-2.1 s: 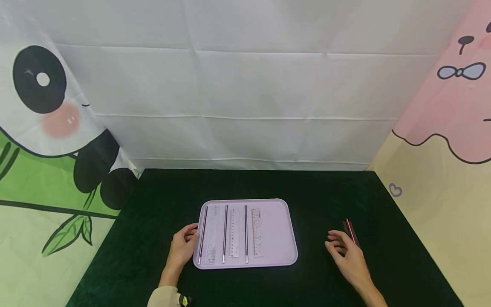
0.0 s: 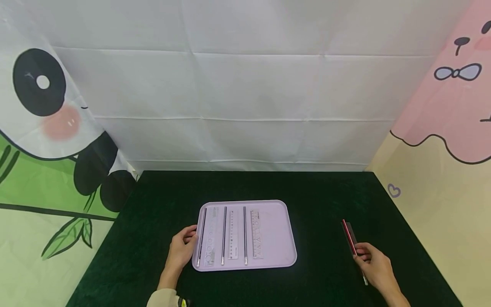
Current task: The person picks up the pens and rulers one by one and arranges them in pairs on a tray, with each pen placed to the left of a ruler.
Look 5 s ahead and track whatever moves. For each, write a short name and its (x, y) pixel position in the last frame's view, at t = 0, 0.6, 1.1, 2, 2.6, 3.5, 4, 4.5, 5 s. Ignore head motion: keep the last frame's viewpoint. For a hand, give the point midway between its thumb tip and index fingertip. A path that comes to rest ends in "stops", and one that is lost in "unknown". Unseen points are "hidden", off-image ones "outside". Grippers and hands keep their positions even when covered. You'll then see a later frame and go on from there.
red pencil: (354, 252) (353, 252) (352, 253) (343, 247) (339, 244) (328, 237) (322, 234) (315, 231) (309, 229)
right hand: (347, 250) (346, 251) (344, 251) (337, 246) (333, 243) (321, 235) (314, 232) (308, 229) (303, 227)

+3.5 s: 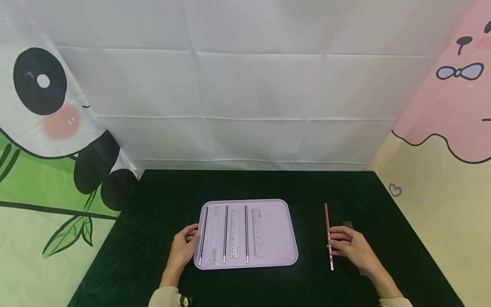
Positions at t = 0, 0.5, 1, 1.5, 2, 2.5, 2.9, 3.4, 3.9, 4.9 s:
red pencil: (329, 236) (323, 233) (316, 230) (310, 228) (303, 227) (296, 227) (291, 228) (286, 229) (281, 229) (274, 232)
right hand: (322, 234) (315, 232) (309, 228) (304, 226) (296, 225) (289, 226) (284, 226) (279, 226) (274, 228) (266, 232)

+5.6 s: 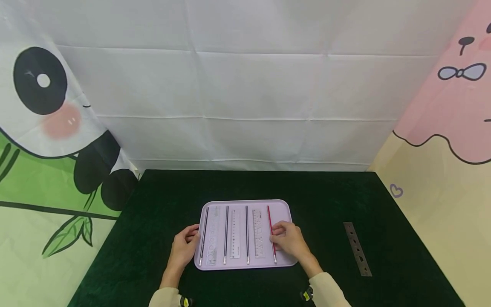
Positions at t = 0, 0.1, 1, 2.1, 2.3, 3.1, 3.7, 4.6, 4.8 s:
right hand: (264, 233) (264, 233) (263, 234) (266, 234) (268, 234) (277, 232) (287, 231) (305, 230) (308, 231)

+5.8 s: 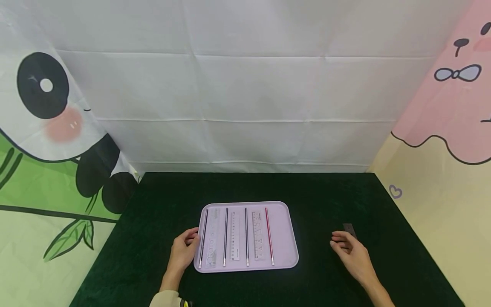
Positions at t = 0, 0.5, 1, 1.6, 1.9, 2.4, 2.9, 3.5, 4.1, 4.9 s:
translucent pink patterned ruler: (357, 249) (357, 249) (357, 249) (357, 250) (357, 250) (356, 250) (355, 250) (352, 248) (346, 244) (333, 238)
right hand: (324, 236) (335, 239) (347, 243) (352, 246) (351, 247) (349, 248) (351, 247) (349, 246) (343, 242) (330, 236)

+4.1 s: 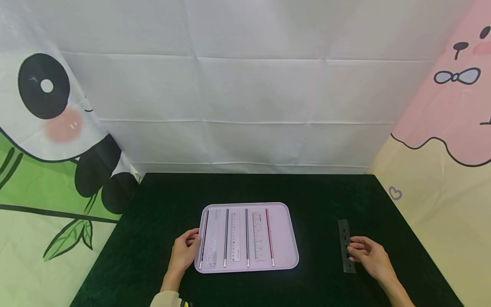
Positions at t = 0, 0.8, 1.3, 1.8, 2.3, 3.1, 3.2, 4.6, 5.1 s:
translucent pink patterned ruler: (346, 246) (333, 239) (325, 236) (319, 233) (312, 233) (301, 232) (299, 232) (286, 236) (283, 237)
right hand: (343, 243) (330, 237) (322, 233) (315, 230) (308, 230) (297, 229) (295, 229) (282, 233) (279, 233)

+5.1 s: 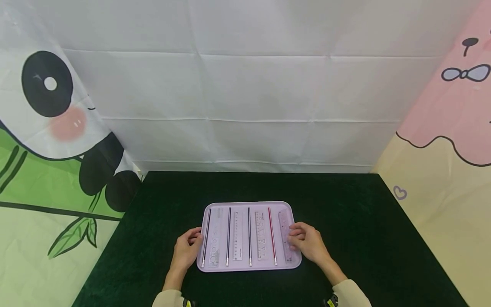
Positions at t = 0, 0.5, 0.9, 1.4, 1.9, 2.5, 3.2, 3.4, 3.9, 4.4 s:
right hand: (281, 233) (280, 233) (278, 233) (279, 232) (278, 233) (278, 234) (281, 233) (282, 233) (287, 233) (294, 232)

